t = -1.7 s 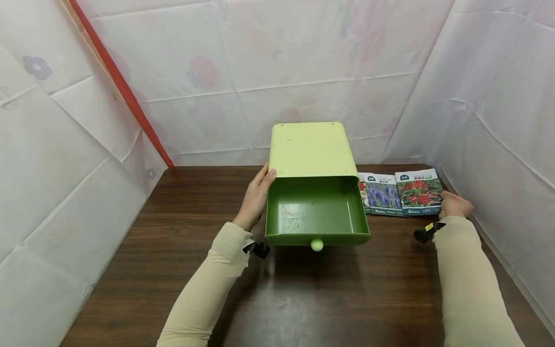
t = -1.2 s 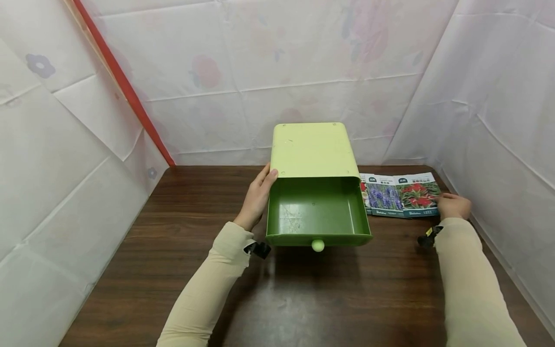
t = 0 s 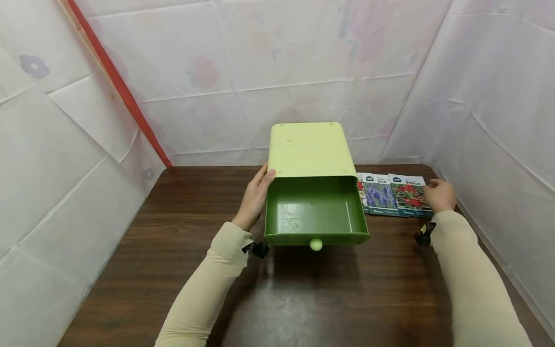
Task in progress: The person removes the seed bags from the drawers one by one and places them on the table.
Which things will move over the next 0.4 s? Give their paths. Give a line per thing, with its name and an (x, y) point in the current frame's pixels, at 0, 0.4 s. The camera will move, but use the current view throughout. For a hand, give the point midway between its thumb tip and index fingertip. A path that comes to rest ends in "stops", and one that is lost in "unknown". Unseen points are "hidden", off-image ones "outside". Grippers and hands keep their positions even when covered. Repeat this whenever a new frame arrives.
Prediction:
right hand: (424, 183) (404, 155)

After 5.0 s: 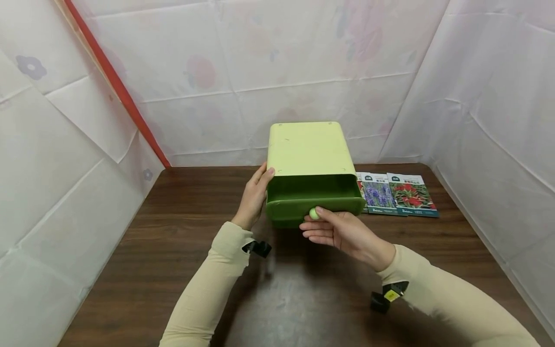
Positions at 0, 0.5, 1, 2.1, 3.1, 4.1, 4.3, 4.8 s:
green drawer with round knob: (314, 199) (312, 193) (311, 186) stops
green drawer with round knob: hidden (295, 206) (295, 206) (295, 206) (308, 204) (310, 207) (310, 210) (313, 218)
right hand: (303, 215) (301, 199) (300, 190) (307, 202) (298, 208) (298, 212) (299, 219) (302, 237)

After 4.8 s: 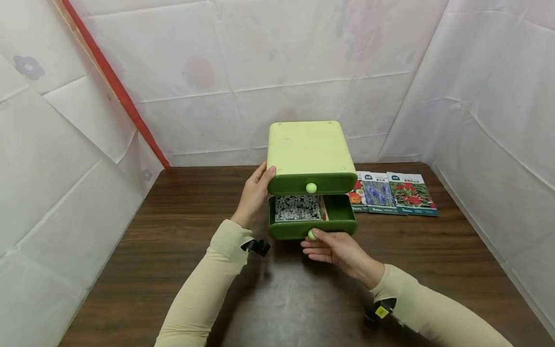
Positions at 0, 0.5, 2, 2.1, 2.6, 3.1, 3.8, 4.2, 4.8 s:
white flower seed packet: (297, 208) (297, 208) (297, 208) (297, 208) (297, 208) (297, 208) (299, 221) stops
right hand: (302, 236) (304, 249) (307, 275) (311, 270) (321, 220) (307, 217) (302, 217) (300, 214) (302, 208)

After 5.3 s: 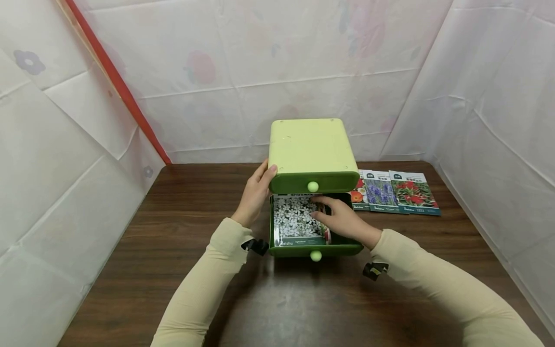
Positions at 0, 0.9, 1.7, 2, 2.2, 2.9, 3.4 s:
white flower seed packet: (297, 220) (297, 220) (297, 220) (298, 219) (301, 219) (311, 218) (324, 232)
right hand: (304, 206) (315, 201) (309, 213) (308, 215) (310, 210) (323, 207) (336, 221)

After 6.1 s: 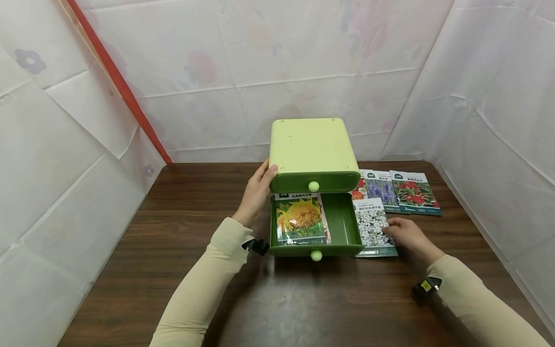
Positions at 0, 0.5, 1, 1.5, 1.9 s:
right hand: (378, 227) (376, 233) (377, 237) (379, 229) (377, 201)

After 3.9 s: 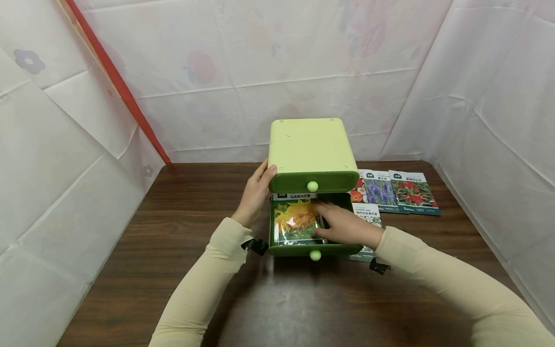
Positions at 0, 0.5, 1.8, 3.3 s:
yellow flower seed packet: (297, 219) (296, 219) (296, 219) (337, 230)
right hand: (301, 220) (307, 207) (310, 210) (347, 213)

